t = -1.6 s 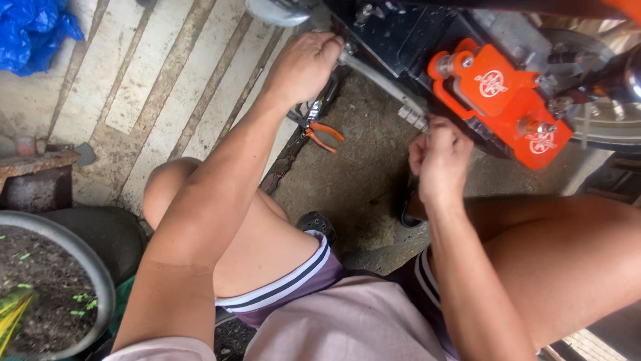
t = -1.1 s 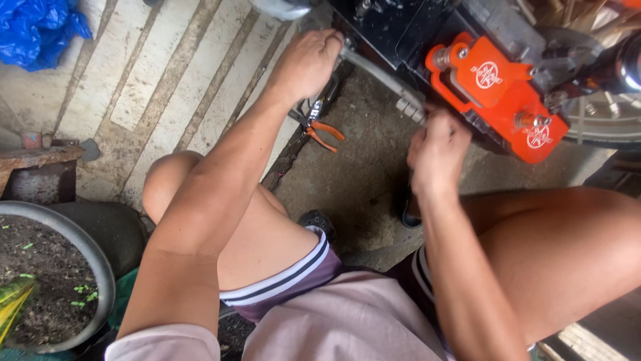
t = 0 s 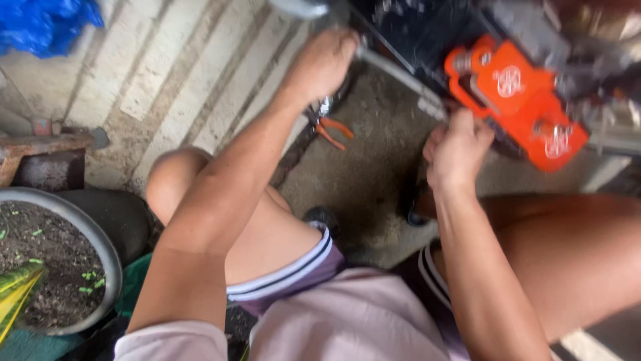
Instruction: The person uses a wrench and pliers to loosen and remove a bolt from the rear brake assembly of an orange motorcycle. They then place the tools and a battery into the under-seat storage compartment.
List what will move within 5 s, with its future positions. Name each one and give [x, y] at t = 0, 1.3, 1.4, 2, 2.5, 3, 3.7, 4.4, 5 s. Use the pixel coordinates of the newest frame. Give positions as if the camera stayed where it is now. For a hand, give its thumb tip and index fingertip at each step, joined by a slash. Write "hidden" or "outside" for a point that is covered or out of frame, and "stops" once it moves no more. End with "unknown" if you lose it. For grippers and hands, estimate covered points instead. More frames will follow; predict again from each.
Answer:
silver kick-start lever: [401, 75] [400, 66] [390, 79] [391, 78] [385, 72] [380, 89] [383, 87] [393, 72] [384, 74]
left hand: [348, 42]/[350, 55] [342, 48]/[342, 52] [341, 36]/[342, 42] [329, 47]/[331, 54] [331, 49]/[330, 63] [327, 47]/[331, 58] [337, 41]/[336, 58] [347, 23]/[348, 33] [334, 19]/[339, 35]
right hand: [456, 117]/[441, 115] [458, 114]/[444, 113] [451, 110]/[438, 108] [441, 116]/[428, 111] [442, 111]/[429, 109] [437, 114]/[423, 108] [437, 120]/[421, 118] [443, 107]/[430, 106] [436, 106]/[422, 101]

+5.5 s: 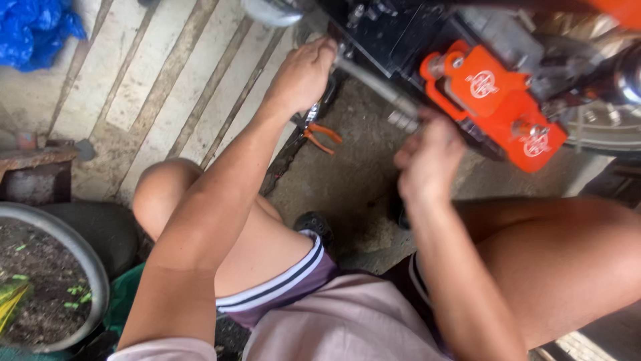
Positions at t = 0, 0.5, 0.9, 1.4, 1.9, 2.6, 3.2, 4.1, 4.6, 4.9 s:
silver kick-start lever: [379, 85] [377, 81] [371, 86] [355, 108] [345, 118] [310, 133] [312, 98] [240, 47] [159, 26] [194, 47]
silver hex key: hidden hidden hidden hidden hidden hidden [243, 66] [216, 37] [149, 47] [191, 76]
left hand: [324, 38]/[329, 54] [318, 49]/[326, 62] [318, 35]/[324, 54] [300, 72]/[299, 93] [300, 95]/[297, 106] [286, 82]/[282, 81] [246, 72]/[252, 68] [236, 33]/[247, 55] [160, 30]/[192, 64] [195, 64]/[216, 79]
right hand: [423, 120]/[411, 114] [428, 123]/[418, 118] [422, 120]/[409, 112] [412, 133]/[399, 128] [398, 127]/[385, 124] [315, 167]/[327, 160] [309, 149]/[315, 145] [252, 107]/[245, 120] [270, 86]/[273, 83] [266, 80]/[268, 85]

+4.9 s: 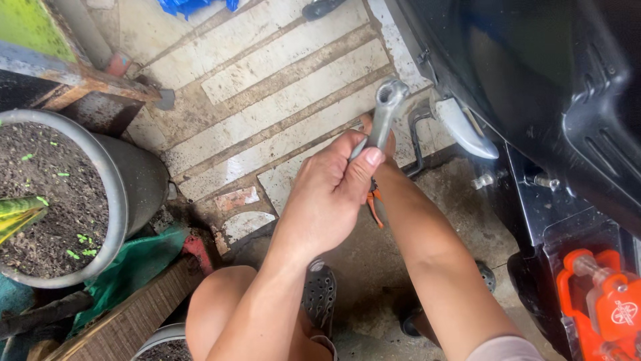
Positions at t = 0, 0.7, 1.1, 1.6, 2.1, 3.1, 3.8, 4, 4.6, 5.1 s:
silver kick-start lever: [381, 128] [395, 122] [384, 136] [378, 151] [408, 150] [412, 145] [429, 145] [435, 146] [441, 151] [435, 151]
small silver bolt: hidden [432, 181] [473, 148] [440, 149] [448, 146] [442, 138] [458, 138] [467, 139] [469, 145] [465, 144]
silver hex key: [358, 149] [361, 143] [348, 153] [336, 139] [358, 156] hidden [391, 163] [399, 163] [406, 172] [401, 171]
left hand: [377, 150]/[375, 162] [393, 141]/[387, 66] [379, 149]/[400, 99] [361, 139]/[391, 146] [402, 158]/[425, 109] [407, 152]/[420, 109] [419, 159]/[422, 128] [421, 160]/[428, 124] [413, 166]/[438, 125] [418, 163]/[433, 123]
right hand: [357, 118]/[354, 121] [433, 187]/[442, 176] [481, 152]/[500, 150] [446, 161]/[470, 155] [448, 154]/[463, 154] [458, 138]/[437, 148] [483, 136]/[448, 156] [475, 149]/[463, 141] [517, 133]/[459, 161] [517, 151]/[465, 154]

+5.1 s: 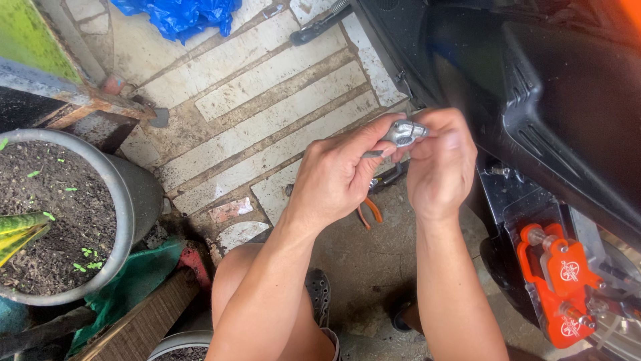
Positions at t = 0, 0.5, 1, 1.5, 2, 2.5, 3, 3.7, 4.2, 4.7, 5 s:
silver kick-start lever: [399, 135] [395, 138] [393, 137] [390, 138] [398, 138] [401, 140] [398, 141] [411, 129] [330, 158] [306, 178] [338, 165]
orange-handled pliers: [368, 207] [368, 207] [368, 207] [368, 207] [368, 207] [368, 207] [368, 207] [353, 193] [348, 189] [358, 179] [357, 178]
small silver bolt: [422, 130] [423, 131] [426, 131] [421, 129] [429, 129] [430, 132] [429, 136] [403, 122] hidden hidden hidden
silver hex key: [373, 153] [375, 156] [377, 152] [369, 143] [387, 151] [388, 151] [382, 150] [361, 140] [334, 151] [325, 148] [307, 148]
left hand: [386, 147]/[396, 112] [382, 151]/[399, 114] [392, 151]/[399, 119] [395, 143]/[403, 127] [401, 148]/[404, 114] [403, 152]/[409, 119] [399, 152]/[406, 126] [380, 135]/[380, 123] [314, 169]/[314, 167] [312, 170]/[312, 166] [317, 176]/[305, 168]
right hand: [459, 133]/[422, 140] [441, 132]/[417, 147] [444, 133]/[415, 149] [429, 133]/[417, 142] [445, 125]/[426, 128] [454, 123]/[427, 142] [440, 141]/[422, 149] [351, 172]/[353, 172] [345, 209]/[362, 189] [354, 197]/[362, 187] [343, 193]/[352, 184]

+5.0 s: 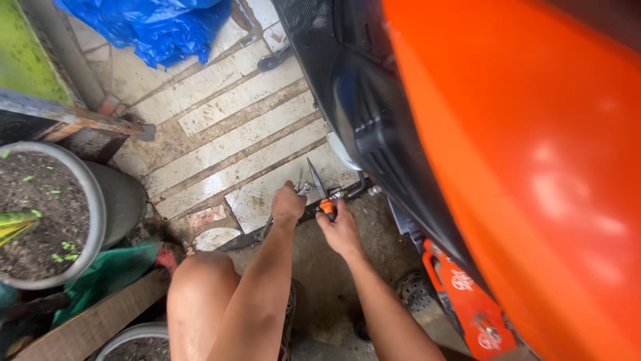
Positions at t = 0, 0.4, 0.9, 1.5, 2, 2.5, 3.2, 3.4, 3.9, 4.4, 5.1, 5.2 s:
silver kick-start lever: [298, 191] [216, 216] hidden hidden hidden hidden hidden hidden hidden hidden hidden hidden
orange-handled pliers: [324, 201] [279, 222] hidden hidden hidden hidden hidden hidden hidden hidden hidden hidden
silver hex key: [283, 171] [208, 182] hidden hidden hidden hidden hidden hidden hidden hidden hidden hidden
left hand: [301, 195]/[291, 188] [246, 214]/[249, 206] unknown
right hand: [318, 213]/[329, 205] [274, 255]/[291, 235] unknown

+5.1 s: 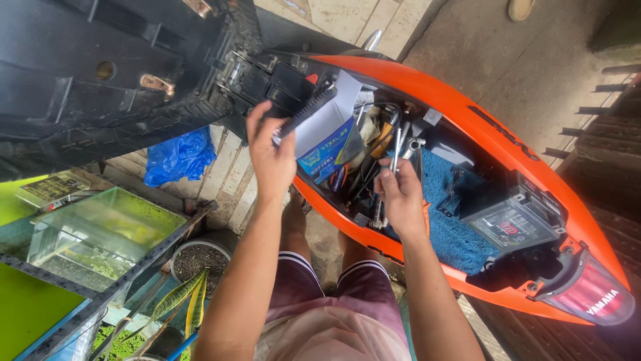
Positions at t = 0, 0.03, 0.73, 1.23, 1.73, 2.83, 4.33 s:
silver hex key: [396, 148] [399, 148] [362, 115] [333, 89] [376, 115] [422, 126] [408, 121]
silver hex key: [404, 140] [408, 139] hidden hidden [381, 121] [433, 134] [412, 126]
blue battery box with white flaps: [322, 132] [322, 132] [317, 134] [235, 75] [260, 86] [263, 57] [263, 57]
orange and black screwdriver: [340, 176] [340, 176] [340, 176] [340, 176] [340, 176] [356, 100] [353, 156]
hex key set in yellow holder: [383, 138] [383, 138] [383, 138] [383, 138] [383, 138] [383, 138] [363, 108]
left hand: [292, 128]/[289, 124] [287, 126]/[286, 122] [262, 116]/[231, 76] [270, 132]/[215, 96] [280, 123]/[222, 99] [363, 130]/[362, 118] [352, 107]/[363, 104]
right hand: [383, 170]/[381, 167] [385, 170]/[385, 166] [370, 165]/[353, 156] [316, 117]/[312, 108] [363, 137]/[356, 138] [415, 147]/[405, 142] [416, 148]/[413, 139]

